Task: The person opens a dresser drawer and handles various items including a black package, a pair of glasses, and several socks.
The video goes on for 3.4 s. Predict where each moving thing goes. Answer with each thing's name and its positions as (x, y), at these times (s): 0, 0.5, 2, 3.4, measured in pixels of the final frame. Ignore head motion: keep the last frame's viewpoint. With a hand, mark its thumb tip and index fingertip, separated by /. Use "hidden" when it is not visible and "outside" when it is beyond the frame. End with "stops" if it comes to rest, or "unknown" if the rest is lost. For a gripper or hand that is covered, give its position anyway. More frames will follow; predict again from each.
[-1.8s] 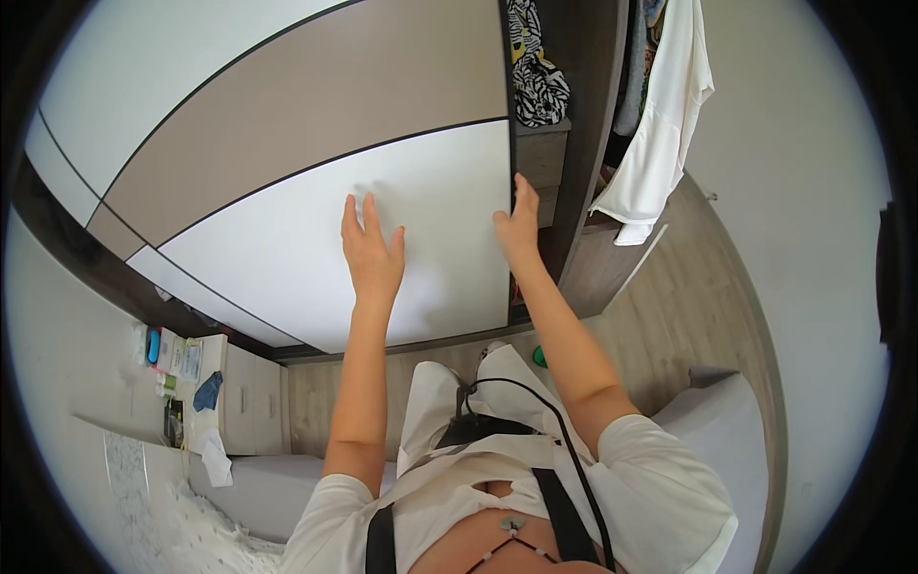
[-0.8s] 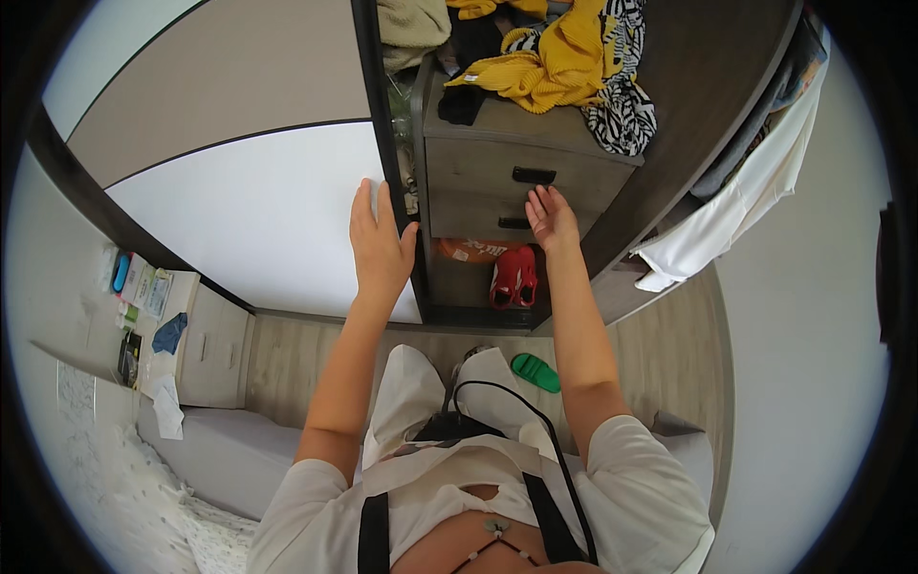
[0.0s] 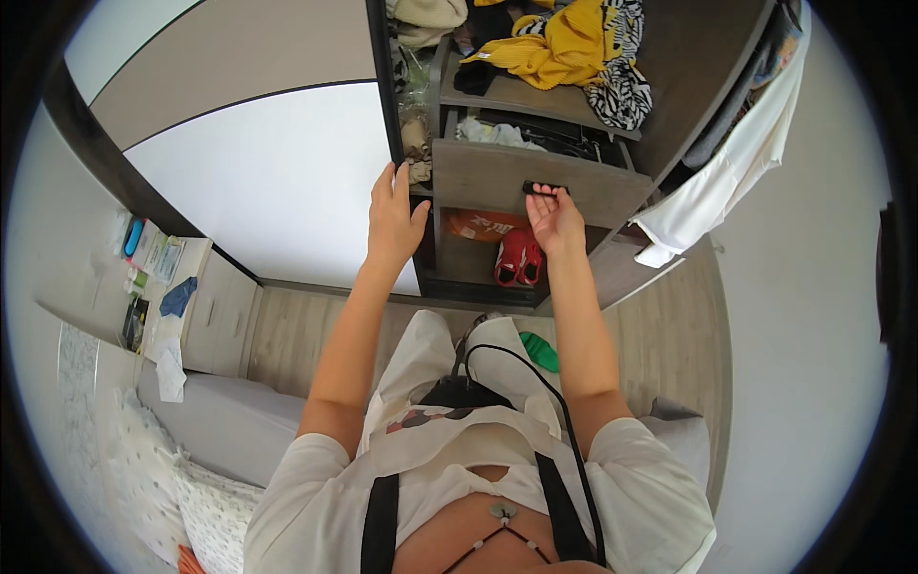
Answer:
gray wooden drawer: (542, 187) (553, 260) (543, 300) (543, 300)
flat black box: (519, 123) (519, 123) (542, 208) (537, 175)
left hand: (424, 203)/(405, 166) (479, 223)/(473, 199) (509, 245)/(509, 201) (484, 217)/(483, 208)
right hand: (562, 188)/(554, 190) (565, 265)/(555, 266) (601, 243)/(603, 229) (606, 228)/(604, 218)

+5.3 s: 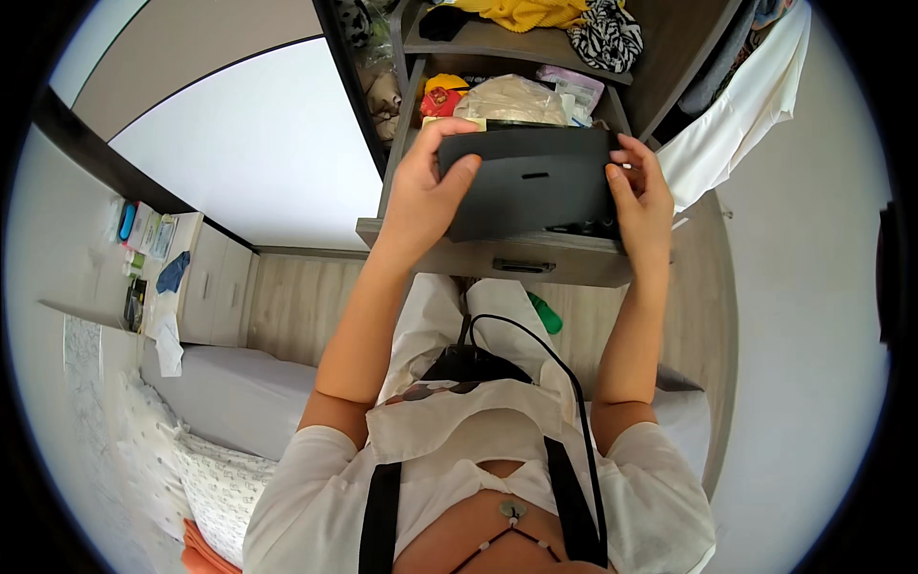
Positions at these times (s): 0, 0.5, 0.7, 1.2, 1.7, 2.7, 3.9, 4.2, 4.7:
flat black box: (528, 181) (316, 264) (287, 321) (282, 453) (327, 490) hidden hidden hidden hidden
black-handled scissors: (518, 173) (518, 173) (518, 173) hidden hidden (538, 191) (535, 45) (536, 39) (530, 32)
left hand: (475, 164)/(473, 132) (271, 288)/(259, 274) (258, 350)/(244, 338) (277, 463)/(273, 458) (277, 408)/(273, 404) (447, 141)/(456, 137) (487, 49)/(493, 29) (475, 34)/(478, 18) (450, 33)/(450, 17)
right hand: (606, 172)/(616, 143) (495, 212)/(493, 195) (388, 275)/(379, 264) (308, 405)/(295, 391) (313, 396)/(303, 388) (574, 212)/(570, 185) (558, 66)/(557, 49) (569, 55)/(565, 34) (572, 53)/(568, 34)

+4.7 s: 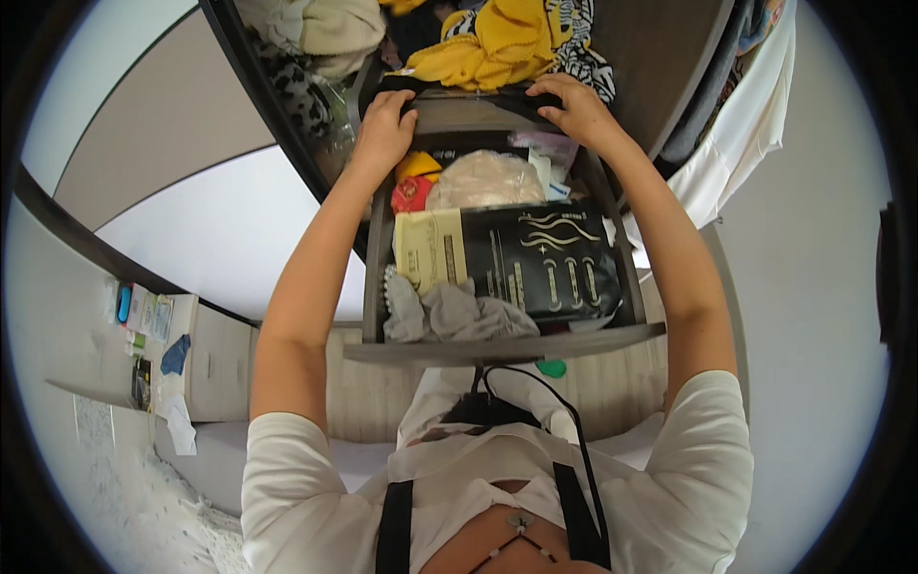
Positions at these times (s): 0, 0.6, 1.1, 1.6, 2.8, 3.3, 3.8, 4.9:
black-handled scissors: (495, 98) (529, 133) stops
black and yellow package: (506, 261) (514, 257) (528, 156) (508, 180) (670, 259) (664, 343) (660, 440) (700, 474)
left hand: (412, 110)/(410, 92) (432, 211)/(429, 178) (410, 211)/(389, 182) (475, 226)/(481, 202) (492, 300)/(498, 284) (593, 382)/(610, 359) (609, 446)/(634, 430) (590, 509)/(612, 507)
right hand: (542, 113)/(535, 92) (549, 226)/(555, 214) (625, 156)/(615, 160) (611, 185)/(598, 177) (694, 336)/(688, 313) (670, 404)/(668, 386) (644, 482)/(651, 476) (671, 502)/(685, 479)

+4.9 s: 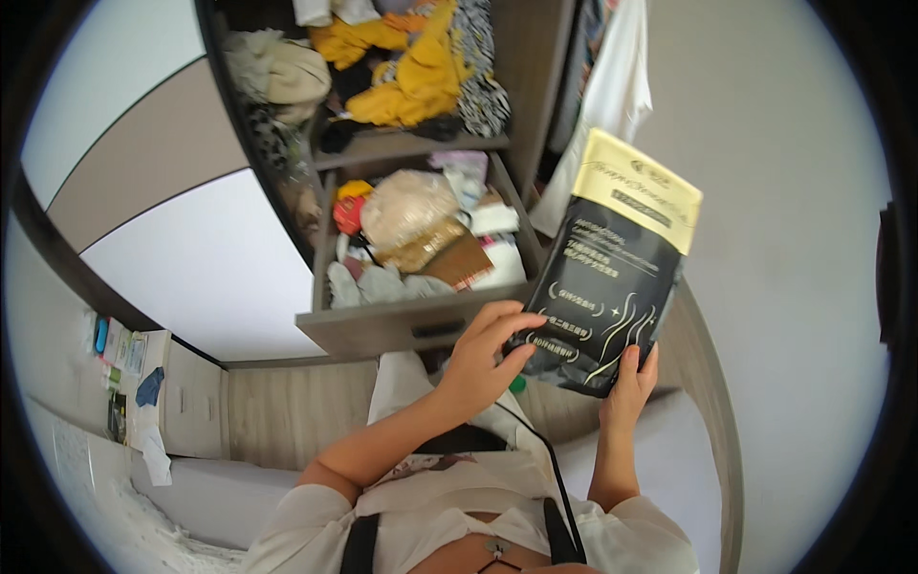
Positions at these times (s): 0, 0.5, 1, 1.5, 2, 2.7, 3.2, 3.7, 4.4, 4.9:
black-handled scissors: (419, 129) (425, 135) (430, 140) (434, 145) (435, 148) (441, 155) (516, 99) (478, 104) (418, 115) (531, 176)
black and yellow package: (610, 270) (422, 163) (360, 109) (366, 135) (368, 135) (371, 145) (363, 122) (386, 128) (362, 149) (408, 190)
yellow and zebra-print clothing: (433, 75) (433, 75) (433, 75) (433, 75) (433, 75) (433, 75) (433, 75) (428, 74) (409, 81) (423, 101)
left hand: (524, 357)/(537, 326) (368, 231)/(370, 196) (337, 141)/(323, 128) (354, 171)/(347, 150) (347, 153)/(344, 155) (346, 164)/(346, 161) (323, 137)/(324, 137) (328, 139)/(330, 140) (286, 167)/(289, 160) (315, 177)/(323, 193)
right hand: (631, 347)/(634, 328) (462, 169)/(458, 161) (384, 124)/(398, 121) (447, 138)/(440, 131) (454, 149)/(445, 140) (454, 148)/(450, 138) (486, 94)/(486, 97) (436, 114)/(423, 90) (397, 118)/(401, 111) (451, 177)/(460, 171)

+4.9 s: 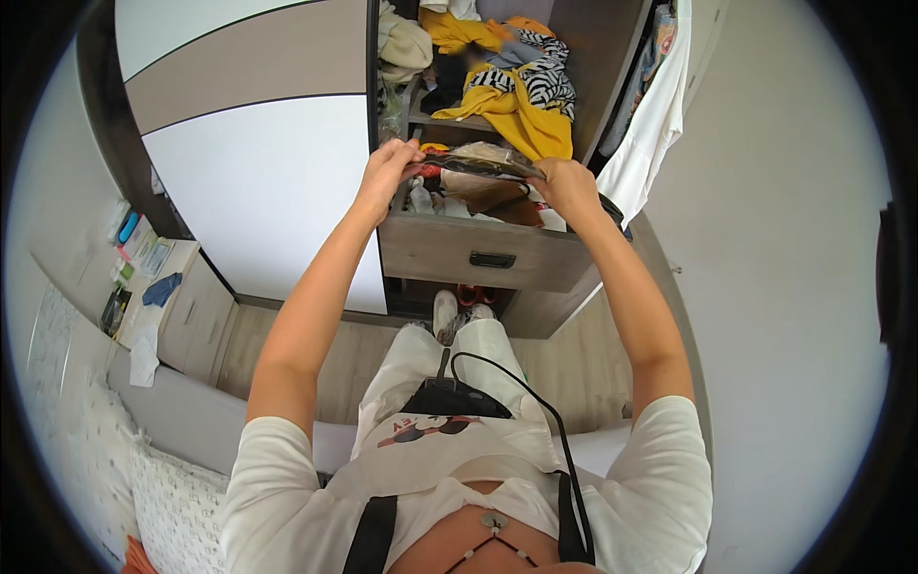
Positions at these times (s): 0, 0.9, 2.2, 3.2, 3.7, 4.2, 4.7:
black-handled scissors: (591, 198) hidden (584, 100) (555, 114) (545, 43) (539, 115) (510, 136)
black and yellow package: (480, 165) (466, 213) stops
yellow and zebra-print clothing: (528, 103) (513, 115) (522, 59) (518, 68) (532, 3) (523, 14) (523, 14)
left hand: (413, 142)/(416, 158) (446, 108)/(445, 88) (434, 131)/(437, 121) (439, 91)/(433, 84) (439, 76)/(438, 71) (434, 99)/(434, 78) (448, 108)/(443, 125)
right hand: (531, 179)/(539, 176) (520, 128)/(539, 93) (559, 61)/(561, 61) (548, 81)/(548, 83) (545, 3)/(567, 12) (533, 79)/(528, 88) (482, 111)/(478, 115)

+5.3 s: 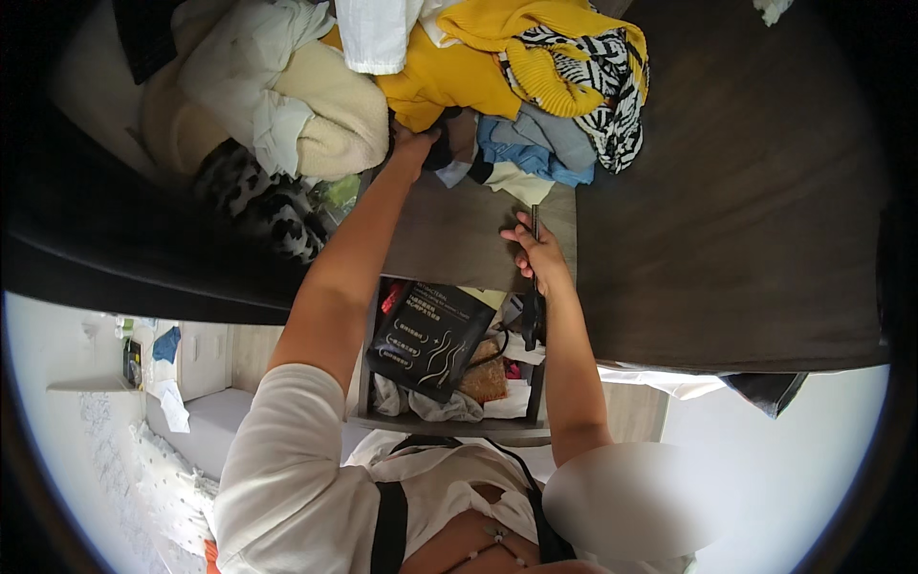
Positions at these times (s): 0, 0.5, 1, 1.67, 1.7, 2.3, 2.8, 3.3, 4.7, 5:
gray wooden drawer: (452, 430) (452, 430) (452, 430) (452, 430) (452, 430) (454, 415) (459, 412) (455, 412) (453, 401) (453, 401)
black-handled scissors: (534, 284) (534, 294) (527, 331) (493, 455) (482, 464) (560, 432) (559, 346) hidden hidden hidden
black and yellow package: (433, 339) (433, 339) (433, 339) (433, 339) (433, 339) (433, 339) (433, 339) (433, 339) (437, 318) (440, 295)
black sock: (442, 141) (417, 148) stops
left hand: (440, 129)/(403, 119) (427, 170)/(388, 144) (398, 275)/(393, 252) (416, 434)/(421, 424) (419, 441)/(425, 432) (458, 425)/(450, 414) (464, 431)/(462, 417) (456, 432)/(461, 423) (429, 303)/(433, 283) (413, 285)/(399, 258)
right hand: (519, 227)/(519, 217) (540, 228)/(532, 223) (557, 262)/(525, 258) (520, 431)/(483, 419) (514, 440)/(480, 428) (599, 408)/(581, 392) (567, 307)/(572, 289) (559, 239)/(558, 229) (491, 302)/(496, 287) (497, 281)/(500, 276)

